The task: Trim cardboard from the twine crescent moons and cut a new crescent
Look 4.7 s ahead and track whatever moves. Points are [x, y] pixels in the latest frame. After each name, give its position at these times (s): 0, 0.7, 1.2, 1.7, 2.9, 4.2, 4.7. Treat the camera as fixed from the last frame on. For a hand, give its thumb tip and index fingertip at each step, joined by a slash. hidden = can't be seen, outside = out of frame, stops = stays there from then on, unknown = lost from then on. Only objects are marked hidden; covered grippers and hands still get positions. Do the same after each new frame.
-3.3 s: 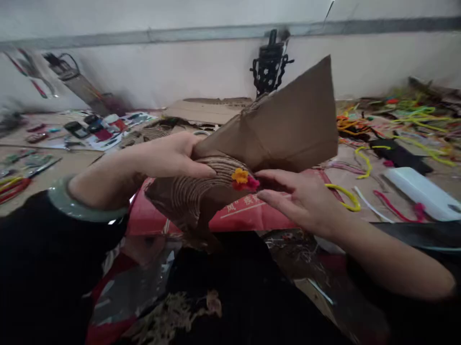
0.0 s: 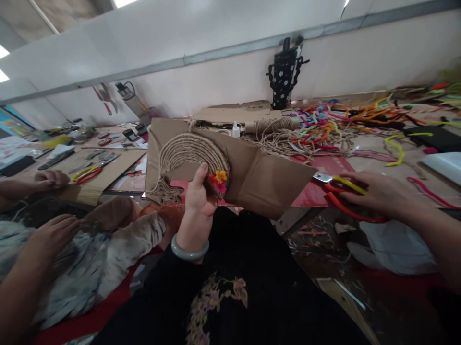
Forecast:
twine crescent moon with orange and pink flowers: [191, 151] [199, 150] [201, 152] hidden [214, 161] [220, 171] [218, 171]
brown cardboard backing sheet: [241, 168] [244, 162] [245, 159] hidden [233, 150] [221, 145] [220, 144]
large scissors with red and yellow handles: [340, 190] [300, 226] [290, 218] [286, 210] [298, 215] [303, 222] [304, 222]
left hand: [207, 160]/[208, 162] [217, 160]/[212, 163] [219, 163]/[213, 165] unknown
right hand: [339, 190]/[337, 179] [284, 227]/[276, 214] [278, 218]/[264, 214] [274, 209]/[260, 202] [276, 214]/[269, 205] [278, 225]/[274, 211] [284, 224]/[279, 211]

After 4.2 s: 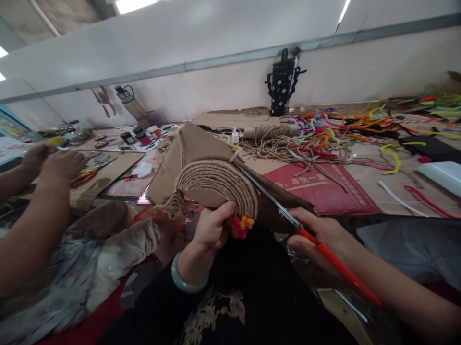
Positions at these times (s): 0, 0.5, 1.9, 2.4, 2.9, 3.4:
twine crescent moon with orange and pink flowers: [218, 178] [217, 177] [224, 187] [228, 191] [231, 196] [231, 199]
large scissors with red and yellow handles: [304, 232] [305, 231] [314, 237] [329, 244] [336, 249] [335, 252]
left hand: [238, 200]/[224, 185] [237, 201]/[223, 184] [243, 214]/[235, 192] [242, 221]/[233, 201] [242, 226]/[237, 212] [243, 234]/[238, 218]
right hand: [279, 235]/[274, 219] [285, 234]/[279, 220] [290, 239]/[282, 225] [309, 251]/[288, 226] [313, 259]/[294, 237] [306, 262]/[294, 238]

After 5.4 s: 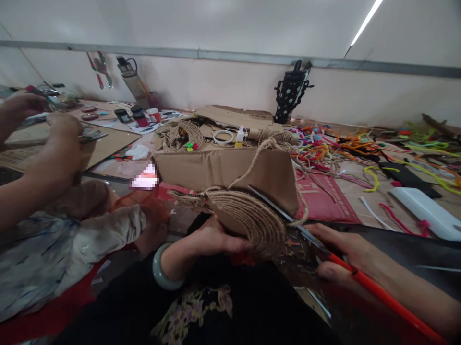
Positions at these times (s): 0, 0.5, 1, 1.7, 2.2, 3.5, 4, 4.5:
twine crescent moon with orange and pink flowers: [249, 212] [249, 214] [250, 217] [253, 221] [255, 224] [251, 227] [251, 225] [256, 235]
brown cardboard backing sheet: [234, 170] [234, 172] [234, 175] [237, 178] [239, 181] [242, 178] [238, 175] [242, 181]
large scissors with red and yellow handles: [330, 256] [335, 260] [335, 258] [339, 264] [336, 264] hidden [361, 261] hidden
right hand: [303, 262]/[288, 238] [312, 270]/[295, 246] [312, 266]/[292, 241] [314, 268]/[304, 255] [312, 270]/[302, 256] unknown

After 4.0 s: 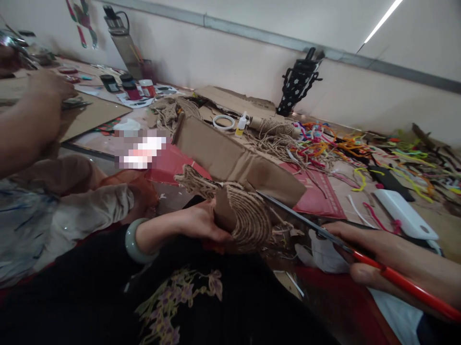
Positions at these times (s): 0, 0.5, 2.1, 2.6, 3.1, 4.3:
twine crescent moon with orange and pink flowers: [247, 213] [251, 223] [251, 235] [247, 234] [250, 196] [255, 184]
brown cardboard backing sheet: [236, 163] [239, 169] [246, 167] [245, 167] [253, 131] [261, 161]
large scissors with red and yellow handles: [349, 251] hidden hidden [312, 240] [312, 198] [296, 172]
left hand: [233, 240]/[237, 222] [232, 249]/[233, 243] [222, 252]/[218, 251] [217, 254]/[215, 251] [223, 218]/[234, 211] [235, 194]/[240, 195]

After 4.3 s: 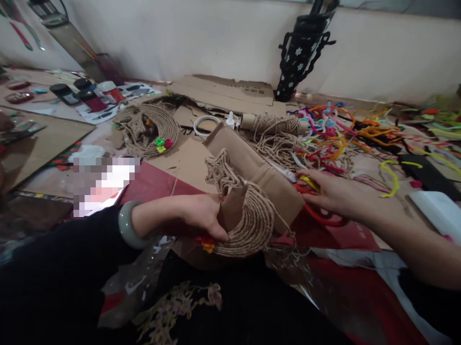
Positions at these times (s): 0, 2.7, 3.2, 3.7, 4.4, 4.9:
twine crescent moon with orange and pink flowers: [252, 218] hidden [115, 228] [203, 176] [252, 205] [245, 216]
brown cardboard backing sheet: [259, 172] [246, 52] [225, 89] stops
large scissors with red and yellow handles: [306, 187] [274, 171] stops
right hand: [299, 191]/[298, 176] [265, 61]/[265, 60] [257, 77]/[254, 75] [231, 198]/[236, 198] [288, 208]/[287, 210] [241, 222]/[266, 216]

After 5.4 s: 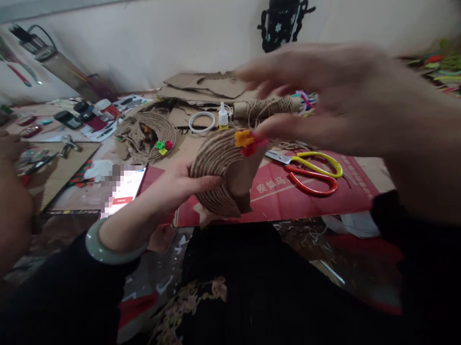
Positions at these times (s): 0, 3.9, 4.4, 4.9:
twine crescent moon with orange and pink flowers: [215, 168] [185, 176] [186, 181] [182, 179]
large scissors with red and yellow handles: [303, 167] [326, 234] stops
left hand: [223, 179]/[219, 169] [199, 180]/[193, 167] [202, 186]/[194, 167] [198, 184]/[190, 166]
right hand: [243, 126]/[227, 80] [310, 237]/[297, 236] [297, 237]/[296, 234] [304, 238]/[295, 230]

